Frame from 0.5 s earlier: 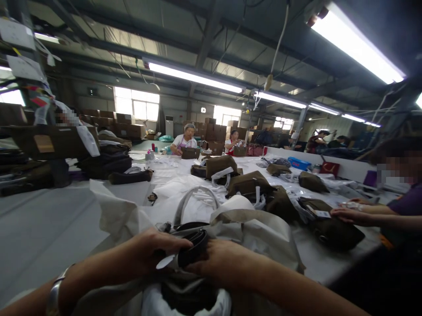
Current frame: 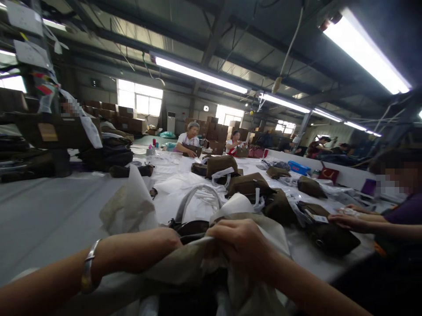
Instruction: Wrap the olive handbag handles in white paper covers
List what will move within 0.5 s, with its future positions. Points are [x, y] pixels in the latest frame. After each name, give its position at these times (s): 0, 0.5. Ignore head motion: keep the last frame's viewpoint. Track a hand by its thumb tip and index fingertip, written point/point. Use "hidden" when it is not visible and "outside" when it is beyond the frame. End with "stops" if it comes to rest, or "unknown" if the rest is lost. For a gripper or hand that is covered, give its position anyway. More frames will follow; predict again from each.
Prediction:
right hand: [211, 242]/[205, 244] [201, 232]/[205, 242]

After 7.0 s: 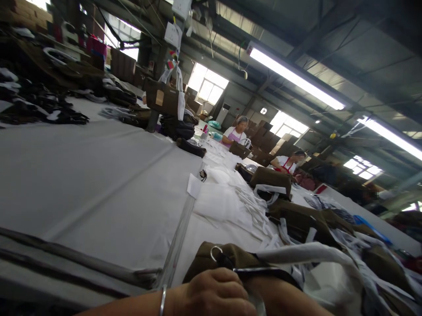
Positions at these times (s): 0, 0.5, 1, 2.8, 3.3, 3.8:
olive handbag with white-wrapped handles: [244, 276] [254, 277] [249, 286] [264, 285] [270, 289] outside
large white paper sheet: hidden [352, 294] outside outside outside outside
left hand: outside [231, 250]/[241, 247] [218, 292]/[222, 274] [292, 265]/[293, 255] [301, 282]/[313, 295] [325, 303]/[342, 294]

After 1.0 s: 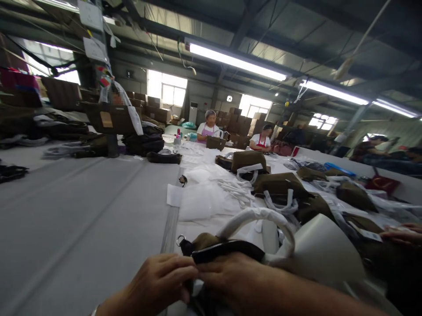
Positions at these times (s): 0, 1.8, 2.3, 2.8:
olive handbag with white-wrapped handles: [224, 272] [234, 266] [243, 265] [278, 279]
large white paper sheet: [320, 259] [312, 280] [297, 271] [311, 266]
left hand: [192, 294]/[196, 274] [255, 236]/[259, 226] [268, 246]/[282, 252] [276, 258]/[287, 245]

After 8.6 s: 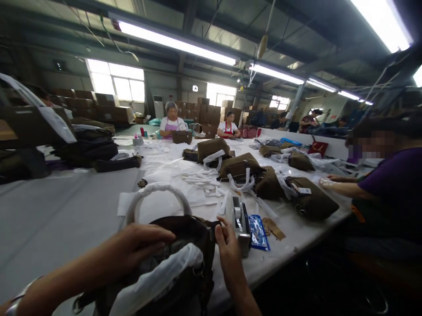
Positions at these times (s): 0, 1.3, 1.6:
olive handbag with white-wrapped handles: [162, 272] [164, 277] [182, 278]
left hand: [164, 246]/[175, 245] [203, 242]/[204, 248] [131, 271]/[137, 282]
right hand: [218, 227]/[216, 220] [217, 225]/[218, 223] [233, 219]/[236, 219]

